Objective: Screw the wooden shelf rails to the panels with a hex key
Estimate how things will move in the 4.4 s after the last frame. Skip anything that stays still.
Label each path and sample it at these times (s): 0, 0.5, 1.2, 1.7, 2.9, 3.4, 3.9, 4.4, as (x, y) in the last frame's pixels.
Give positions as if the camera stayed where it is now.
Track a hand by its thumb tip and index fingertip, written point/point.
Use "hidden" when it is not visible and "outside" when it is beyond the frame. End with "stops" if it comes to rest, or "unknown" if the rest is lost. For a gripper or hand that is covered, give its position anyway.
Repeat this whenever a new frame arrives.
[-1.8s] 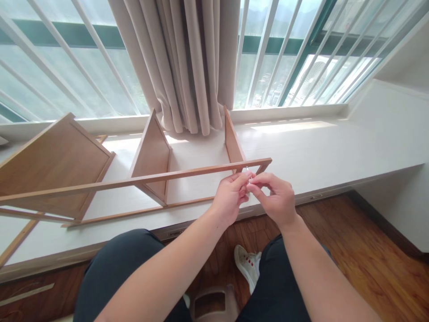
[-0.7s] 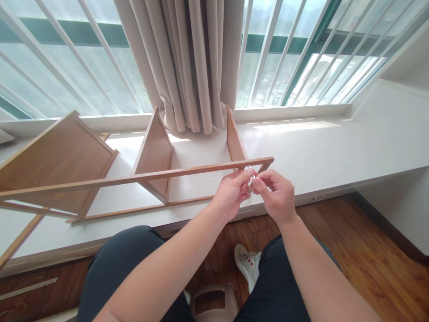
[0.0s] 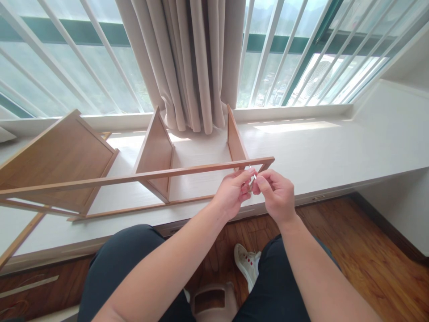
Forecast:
silver screw: (252, 171) (253, 172) (253, 172) (253, 172) (253, 172) (253, 172) (255, 178) (225, 223)
left hand: (259, 167)/(256, 176) (259, 167)/(254, 179) (258, 167)/(253, 179) (258, 166)/(254, 179) (259, 168)/(248, 183) (258, 168)/(250, 181) (261, 173)/(256, 181) (230, 218)/(229, 217)
right hand: (257, 177)/(255, 186) (259, 177)/(256, 188) (260, 176)/(257, 188) (260, 177)/(257, 189) (257, 176)/(255, 189) (256, 177)/(254, 190) (268, 177)/(258, 193) (264, 208)/(256, 224)

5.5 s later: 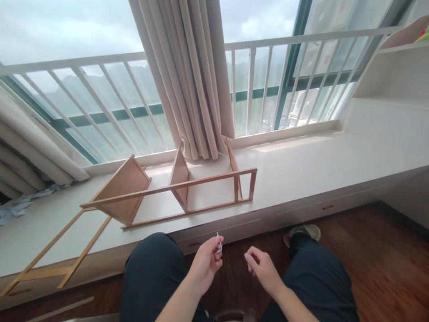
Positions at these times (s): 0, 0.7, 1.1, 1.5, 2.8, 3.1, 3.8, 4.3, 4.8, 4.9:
silver screw: (219, 241) (245, 192) (245, 185) (246, 181) (242, 179) stops
small L-shaped hex key: hidden (247, 204) (247, 195) (248, 187) hidden hidden hidden hidden hidden hidden
left hand: (223, 237)/(223, 240) (246, 189)/(252, 192) (245, 180)/(252, 182) (246, 178)/(252, 179) (245, 178)/(249, 181) stops
right hand: (243, 253)/(248, 265) (246, 204)/(247, 206) (247, 189)/(248, 194) (246, 187)/(249, 186) (244, 184)/(246, 186) (244, 184)/(245, 185) (245, 183)/(244, 185) (245, 182)/(251, 184) stops

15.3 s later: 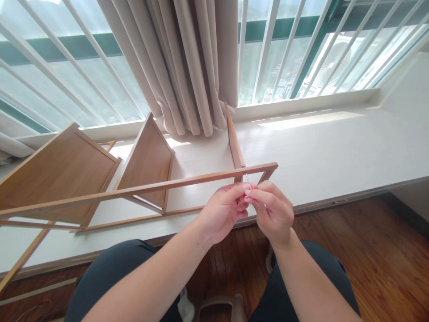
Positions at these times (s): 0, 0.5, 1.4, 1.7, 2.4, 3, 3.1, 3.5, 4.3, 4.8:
right hand: (249, 197)/(243, 196) (246, 198)/(242, 195) (244, 196)/(248, 193) (244, 196)/(252, 194) (247, 195)/(253, 196) (249, 194)/(250, 201) (250, 195)/(251, 201) (250, 195)/(250, 200) (257, 193)/(249, 201) (259, 192)/(250, 200)

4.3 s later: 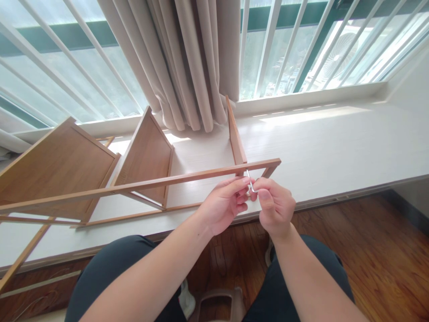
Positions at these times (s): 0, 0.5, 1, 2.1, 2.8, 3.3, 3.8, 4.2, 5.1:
right hand: (258, 190)/(250, 198) (261, 189)/(251, 196) (263, 189)/(252, 196) (252, 197)/(256, 195) (244, 197)/(245, 193) (244, 196)/(243, 198) (245, 196)/(244, 195) (248, 194)/(247, 191) (248, 193)/(249, 192)

